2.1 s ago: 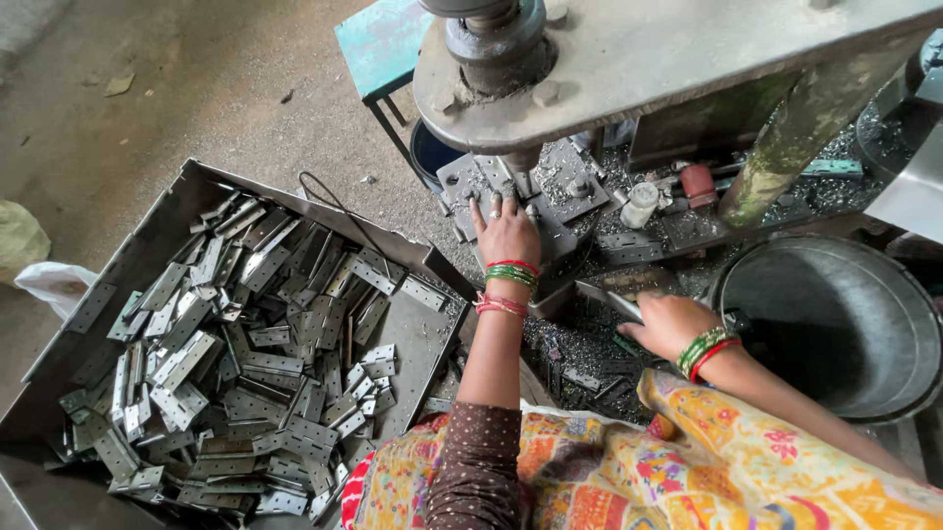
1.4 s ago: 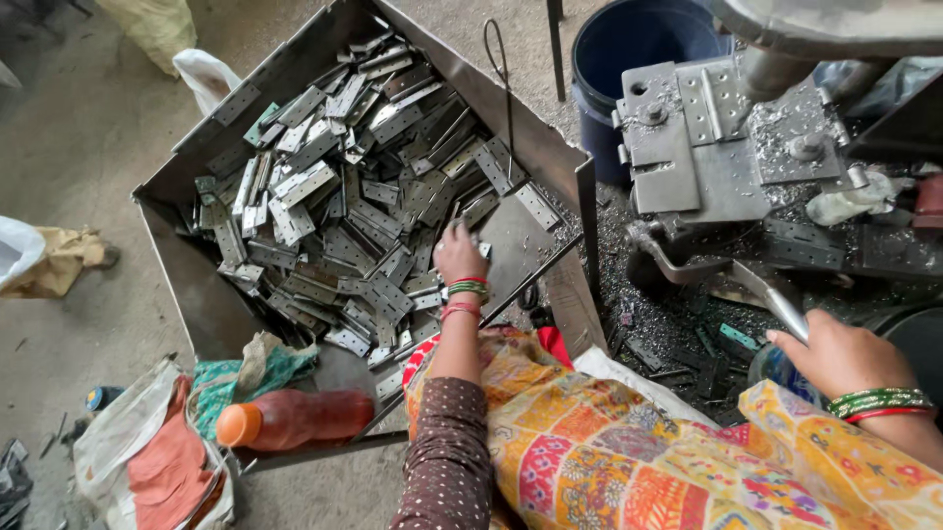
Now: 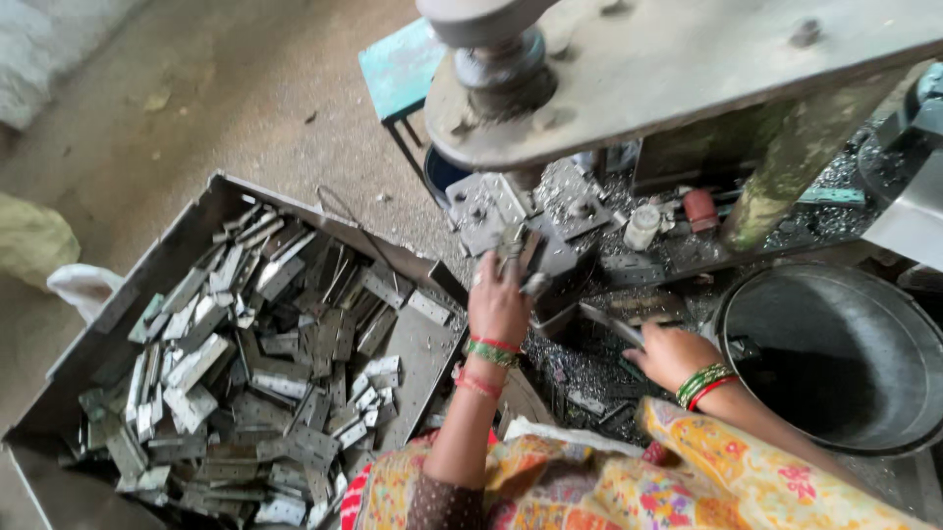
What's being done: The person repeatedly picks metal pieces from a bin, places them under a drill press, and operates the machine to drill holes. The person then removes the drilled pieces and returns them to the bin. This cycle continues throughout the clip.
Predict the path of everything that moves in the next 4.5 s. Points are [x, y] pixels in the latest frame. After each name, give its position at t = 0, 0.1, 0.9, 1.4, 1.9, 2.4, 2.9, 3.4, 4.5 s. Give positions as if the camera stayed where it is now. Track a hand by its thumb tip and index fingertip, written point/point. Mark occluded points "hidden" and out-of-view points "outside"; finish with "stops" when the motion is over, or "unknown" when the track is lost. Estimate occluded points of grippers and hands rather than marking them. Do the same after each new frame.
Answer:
steel hinge with rusty leaf: [520, 250] [515, 251] [534, 232] [534, 230] [525, 224] [523, 209] [514, 201] [522, 229] [550, 259]
left hand: [527, 281]/[511, 241] [522, 272]/[497, 238] [554, 264]/[536, 257] [550, 264]/[534, 253] [544, 254]/[533, 247] [534, 241]/[527, 239] [530, 238]/[525, 231] [546, 279]/[544, 265] [567, 284]/[544, 269]
right hand: [627, 351]/[650, 338] [627, 354]/[649, 340] [634, 367]/[656, 361] [633, 364]/[657, 361] [634, 364]/[661, 357] [630, 355]/[657, 349] [631, 355]/[657, 350] [625, 330]/[650, 314] [623, 328]/[644, 305]

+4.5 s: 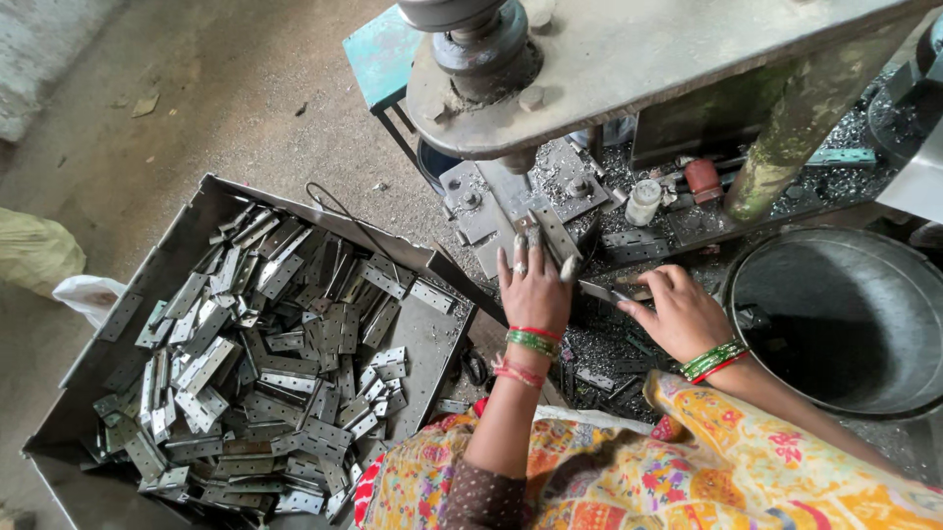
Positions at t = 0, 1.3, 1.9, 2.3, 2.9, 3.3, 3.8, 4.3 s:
bent metal lever handle: [592, 290] [599, 288] [601, 297] [606, 289] [616, 282] [602, 287] [596, 291] [595, 293]
steel hinge with rusty leaf: [547, 240] [521, 193] [505, 186] [504, 178] stops
steel hinge: hidden hidden hidden hidden hidden [360, 337] [536, 230] [536, 216]
left hand: [565, 264]/[541, 250] [531, 230]/[525, 227] [526, 221]/[523, 218] [409, 275]/[433, 279] [355, 327]/[344, 315] [377, 340]/[361, 324] [511, 281]/[494, 251] [558, 241]/[535, 238]
right hand: [624, 306]/[644, 281] [638, 332]/[663, 322] [638, 338]/[662, 330] [643, 331]/[670, 324] [658, 322]/[686, 313] [642, 326]/[666, 316] [632, 331]/[654, 314] [631, 333]/[656, 318]

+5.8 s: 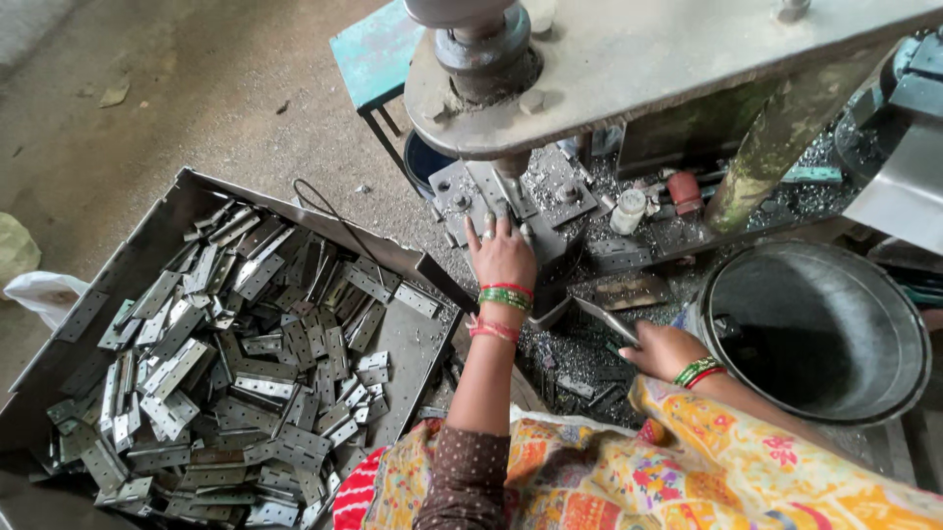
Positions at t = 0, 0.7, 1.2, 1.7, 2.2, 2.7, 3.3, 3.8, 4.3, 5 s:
steel hinge: [508, 197] [508, 203] [519, 245] [505, 246] [526, 230] [521, 222] [514, 215] [511, 206] [505, 200] [505, 196]
left hand: [520, 236]/[515, 235] [531, 237]/[523, 238] [532, 269]/[520, 257] [515, 272]/[488, 262] [551, 251]/[525, 237] [549, 242]/[521, 234] [545, 232]/[512, 224] [541, 237]/[528, 237] [527, 233]/[520, 236] [524, 238]/[517, 235]
right hand: [622, 348]/[644, 339] [618, 323]/[642, 309] [614, 315]/[638, 286] [615, 319]/[633, 287] [624, 353]/[640, 328] [626, 345]/[643, 332] [624, 347]/[645, 338] stops

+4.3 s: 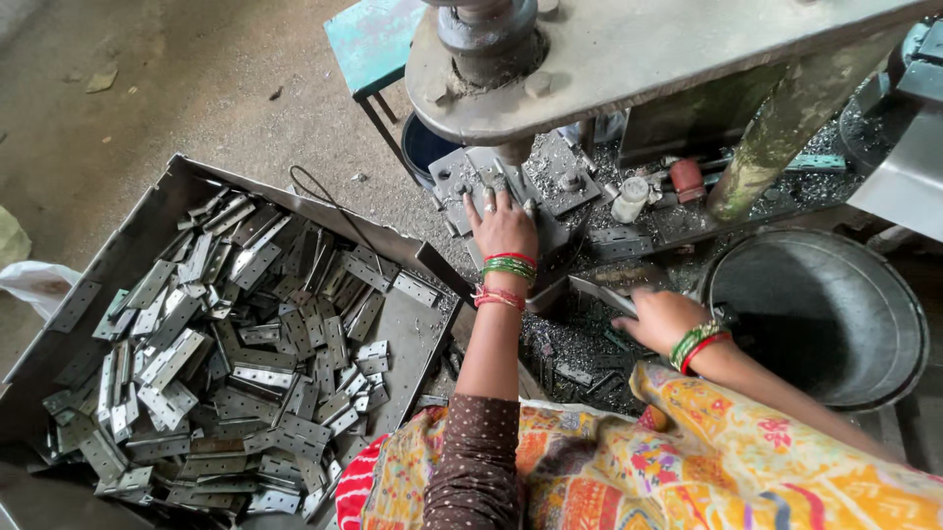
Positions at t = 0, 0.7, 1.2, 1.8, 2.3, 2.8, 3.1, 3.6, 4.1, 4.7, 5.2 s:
steel hinge: [502, 180] [502, 176] [501, 180] [499, 160] [490, 165] [497, 169] stops
steel hinge: hidden hidden hidden hidden hidden hidden [327, 324] [338, 323] [456, 220] [499, 223] [493, 225]
left hand: [525, 213]/[517, 217] [522, 218]/[514, 215] [520, 213]/[512, 207] [519, 209]/[515, 213] [519, 203]/[515, 205] [371, 331]/[349, 320] [341, 337]/[328, 323] [335, 340]/[331, 321] [437, 250]/[444, 223] [481, 242]/[479, 222] [495, 264]/[478, 238]

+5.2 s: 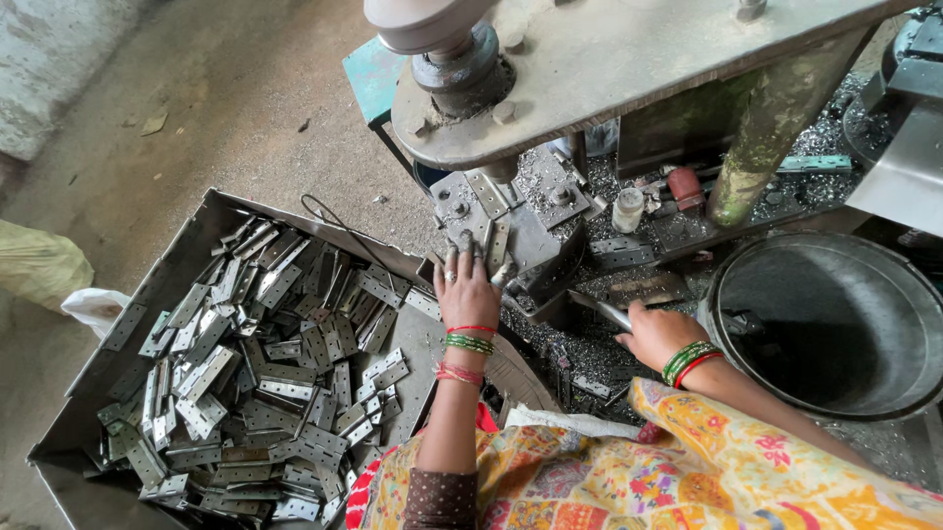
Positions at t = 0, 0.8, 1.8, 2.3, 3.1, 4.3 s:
steel hinge: [491, 243] [518, 229] [510, 205] [501, 198] [493, 190] [499, 242]
left hand: [494, 281]/[476, 256] [531, 256]/[520, 246] [531, 237]/[522, 238] [518, 232]/[515, 235] [513, 232]/[515, 232] [526, 267]/[496, 247]
right hand: [619, 340]/[641, 323] [631, 347]/[652, 341] [627, 341]/[648, 338] [626, 339]/[651, 331] [627, 350]/[649, 345] [610, 323]/[632, 308]

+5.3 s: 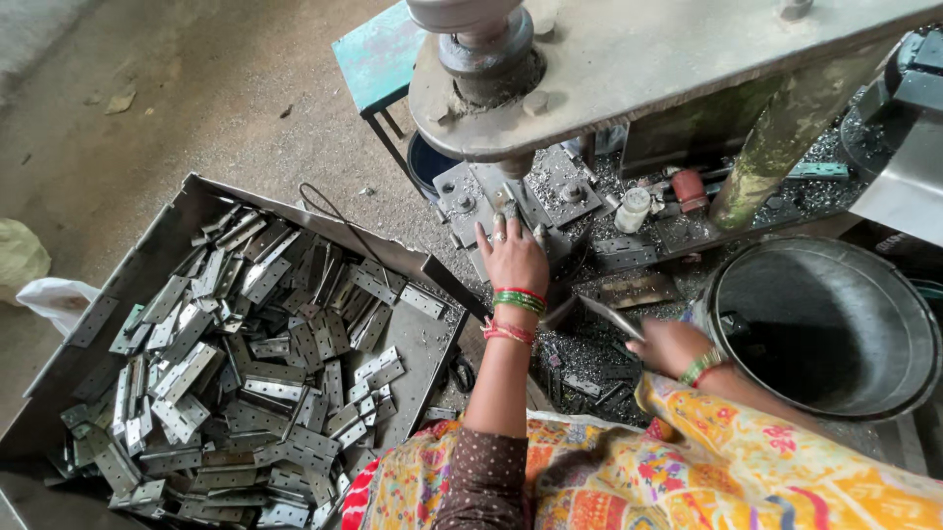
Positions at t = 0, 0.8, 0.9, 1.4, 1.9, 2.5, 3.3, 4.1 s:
bent metal lever handle: [592, 305] [593, 302] [588, 286] [617, 288] [602, 286] [598, 287] [587, 297] [594, 298]
steel hinge: [514, 203] [506, 191] [497, 175] stops
steel hinge: hidden hidden hidden hidden hidden [351, 355] [494, 230] [523, 215]
left hand: [534, 234]/[524, 235] [528, 228]/[522, 226] [525, 226]/[521, 227] [495, 266]/[490, 241] [342, 367]/[331, 363] [345, 369]/[335, 354] [511, 265]/[479, 234] [540, 239]/[524, 230]
right hand: [628, 346]/[648, 336] [628, 337]/[651, 331] [625, 329]/[651, 320] [646, 337]/[662, 324] [645, 325]/[677, 317] [639, 324]/[665, 316] [627, 338]/[649, 323] [639, 338]/[659, 329]

